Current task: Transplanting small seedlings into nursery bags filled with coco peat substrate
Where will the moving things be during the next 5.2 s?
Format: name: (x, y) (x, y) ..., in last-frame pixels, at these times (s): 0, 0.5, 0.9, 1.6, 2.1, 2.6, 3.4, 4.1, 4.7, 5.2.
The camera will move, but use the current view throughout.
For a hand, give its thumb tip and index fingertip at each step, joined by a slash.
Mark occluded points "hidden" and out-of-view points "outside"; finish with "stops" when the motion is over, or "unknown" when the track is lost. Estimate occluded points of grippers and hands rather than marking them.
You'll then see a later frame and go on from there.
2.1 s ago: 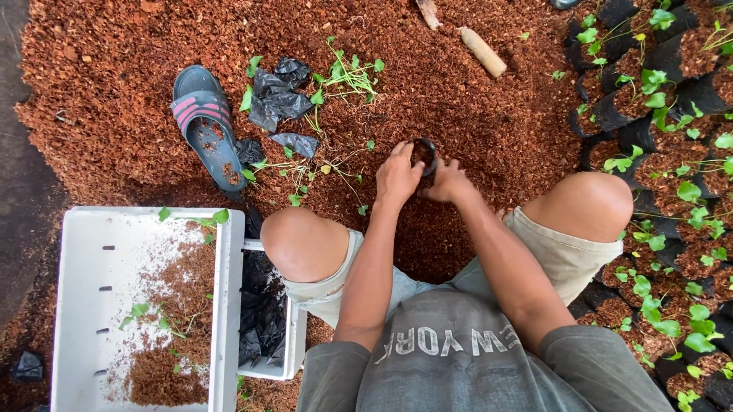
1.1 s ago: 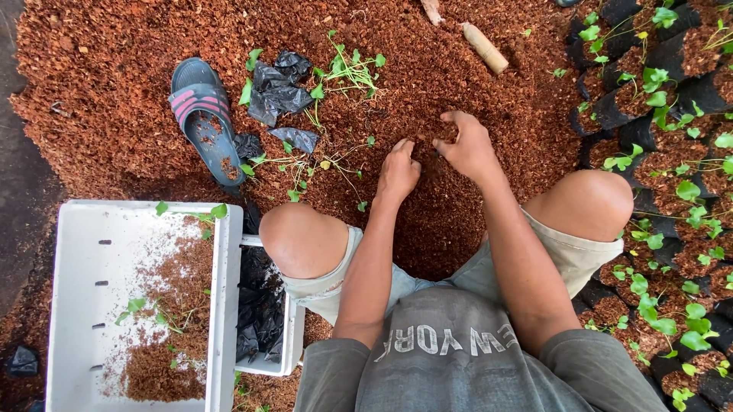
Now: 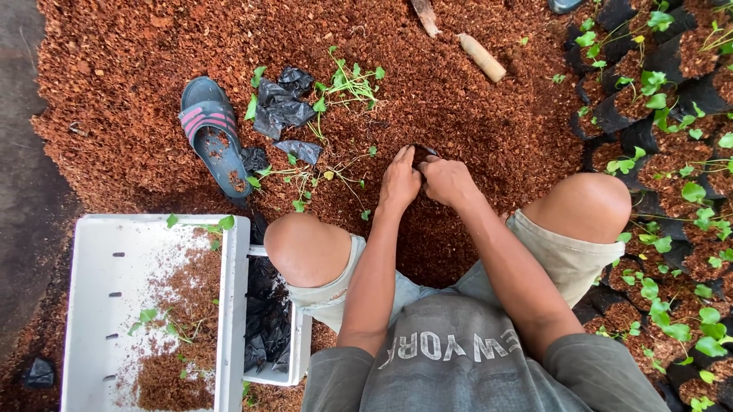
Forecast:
leafy green seedling with thick stems: (318, 124) (318, 124) (318, 124) (318, 124) (318, 124) (318, 124) (318, 124) (318, 124) (318, 124) (342, 131)
thin single-leaf seedling: (357, 200) (357, 200) (357, 200) (357, 200) (357, 200) (357, 200) (357, 200) (357, 200) (347, 190) (387, 159)
left hand: (413, 175)/(413, 150) (413, 176)/(418, 151) (411, 172)/(408, 149) (416, 157)/(406, 141) (414, 163)/(411, 163) (411, 157)/(410, 157) (409, 166)/(403, 152) (405, 154)/(395, 149) (366, 169)/(345, 166) (388, 158)/(382, 146)
right hand: (434, 184)/(429, 176) (428, 182)/(420, 173) (435, 176)/(429, 173) (427, 180)/(419, 182) (422, 187)/(417, 166) (431, 182)/(416, 170) (426, 186)/(424, 177) (423, 184)/(418, 160) (422, 179)/(418, 163) (420, 177)/(417, 164)

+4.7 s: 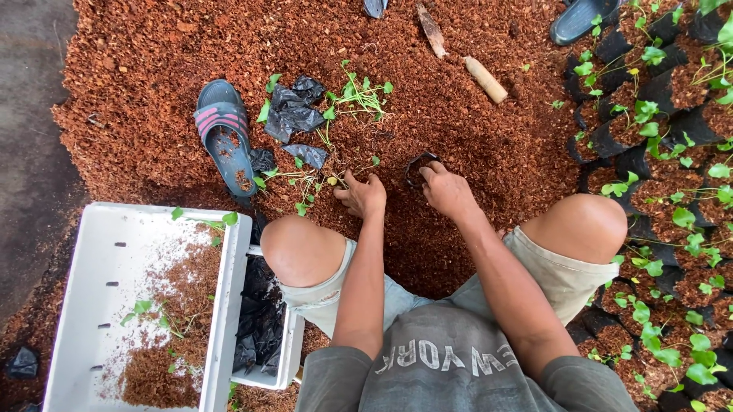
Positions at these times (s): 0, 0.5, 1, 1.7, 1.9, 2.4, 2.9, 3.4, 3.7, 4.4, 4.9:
leafy green seedling with thick stems: (326, 132) (351, 136) (348, 133) (350, 133) (357, 118) (425, 137) (463, 133) (470, 140) (463, 144) (421, 184) (433, 173)
thin single-leaf seedling: (350, 195) (392, 166) (427, 160) (427, 140) stops
left hand: (371, 176)/(350, 172) (393, 165)/(387, 153) (403, 160)/(403, 151) (376, 152)/(373, 144) (378, 141)/(381, 133) (414, 173)/(417, 166) (409, 168)/(412, 153) (414, 173)/(412, 160) (416, 186)/(410, 160) (420, 184)/(415, 159) (415, 184)/(411, 178)
right hand: (424, 188)/(421, 173) (422, 186)/(420, 174) (408, 193)/(408, 170) (423, 178)/(421, 168) (428, 174)/(426, 166) (436, 152)/(425, 151) (445, 150)/(444, 148) (446, 149)/(447, 145) (441, 150)/(444, 151) (429, 171)/(427, 173) (431, 169)/(430, 166)

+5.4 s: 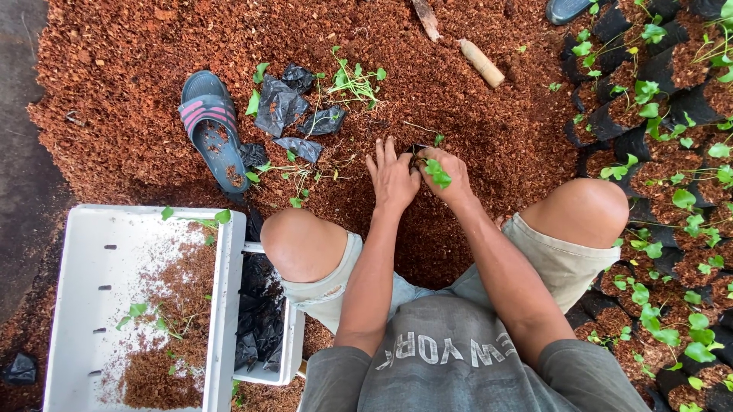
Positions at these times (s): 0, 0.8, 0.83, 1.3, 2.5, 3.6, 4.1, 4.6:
leafy green seedling with thick stems: (431, 171) (428, 161) (426, 161) (419, 173) (410, 165) stops
left hand: (414, 175)/(410, 158) (418, 162)/(416, 151) (417, 162)/(416, 152) (417, 168)/(418, 158) (412, 163)/(411, 154) (406, 169)/(411, 156) (407, 170)/(412, 155) (411, 160)/(410, 154)
right hand: (424, 165)/(419, 157) (428, 171)/(421, 162) (428, 172)/(420, 163) (439, 144)/(430, 137) (457, 168)/(463, 160) (472, 145)/(471, 133) (440, 206)/(436, 181) (434, 156)/(432, 144)

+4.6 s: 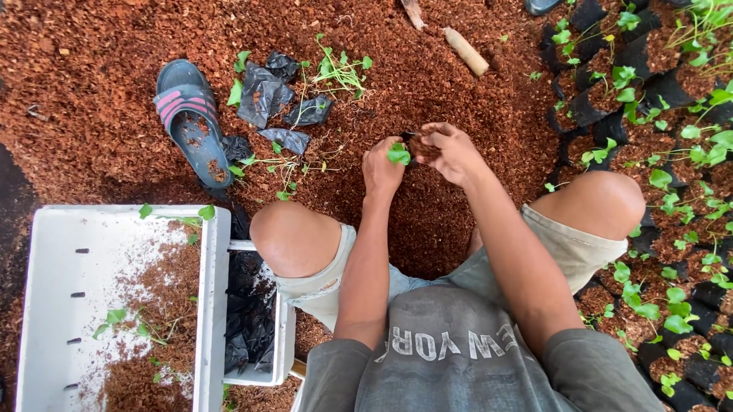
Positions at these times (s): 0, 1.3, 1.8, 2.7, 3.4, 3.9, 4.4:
leafy green seedling with thick stems: (399, 153) (415, 163) (412, 158) (410, 155) (425, 167) (429, 163) (394, 136)
right hand: (426, 144)/(424, 132) (422, 156)/(414, 145) (427, 178)/(435, 154) (432, 155)/(428, 148) (426, 159)/(416, 146) (420, 143)/(421, 135) (418, 150)/(425, 139)

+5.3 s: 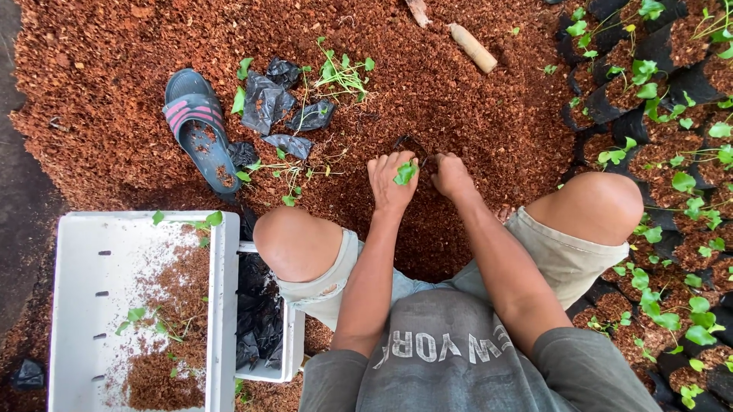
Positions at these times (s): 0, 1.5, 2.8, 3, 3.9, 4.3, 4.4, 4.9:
small black nursery bag: (410, 153) (415, 156) (415, 159) (416, 159) (420, 165) (412, 161) stops
leafy green seedling with thick stems: (405, 172) (410, 146) (405, 154) (405, 157) (410, 149) (400, 156) stops
right hand: (433, 179)/(437, 164) (420, 169)/(419, 164) (419, 166)/(421, 162) (417, 171)/(418, 166) (419, 191)/(430, 165) (436, 176)/(435, 170) (434, 166)/(433, 159) (429, 162)/(424, 152)

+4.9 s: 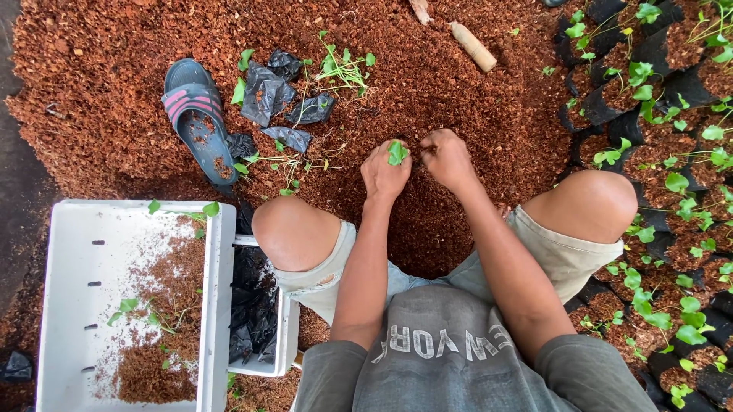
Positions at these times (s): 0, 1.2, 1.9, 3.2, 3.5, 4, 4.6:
leafy green seedling with thick stems: (397, 152) (395, 144) (424, 130) (409, 141) (408, 148) (410, 143) (410, 150)
left hand: (405, 154)/(405, 149) (400, 166)/(392, 149) (412, 158)/(410, 148) (399, 168)/(399, 151) (401, 168)/(398, 156) (396, 166)/(387, 153) (391, 164)/(388, 157)
right hand: (427, 158)/(422, 147) (424, 171)/(418, 147) (419, 187)/(424, 161) (419, 159)/(415, 149) (416, 163)/(409, 151) (417, 166)/(413, 155) (407, 165)/(406, 153)

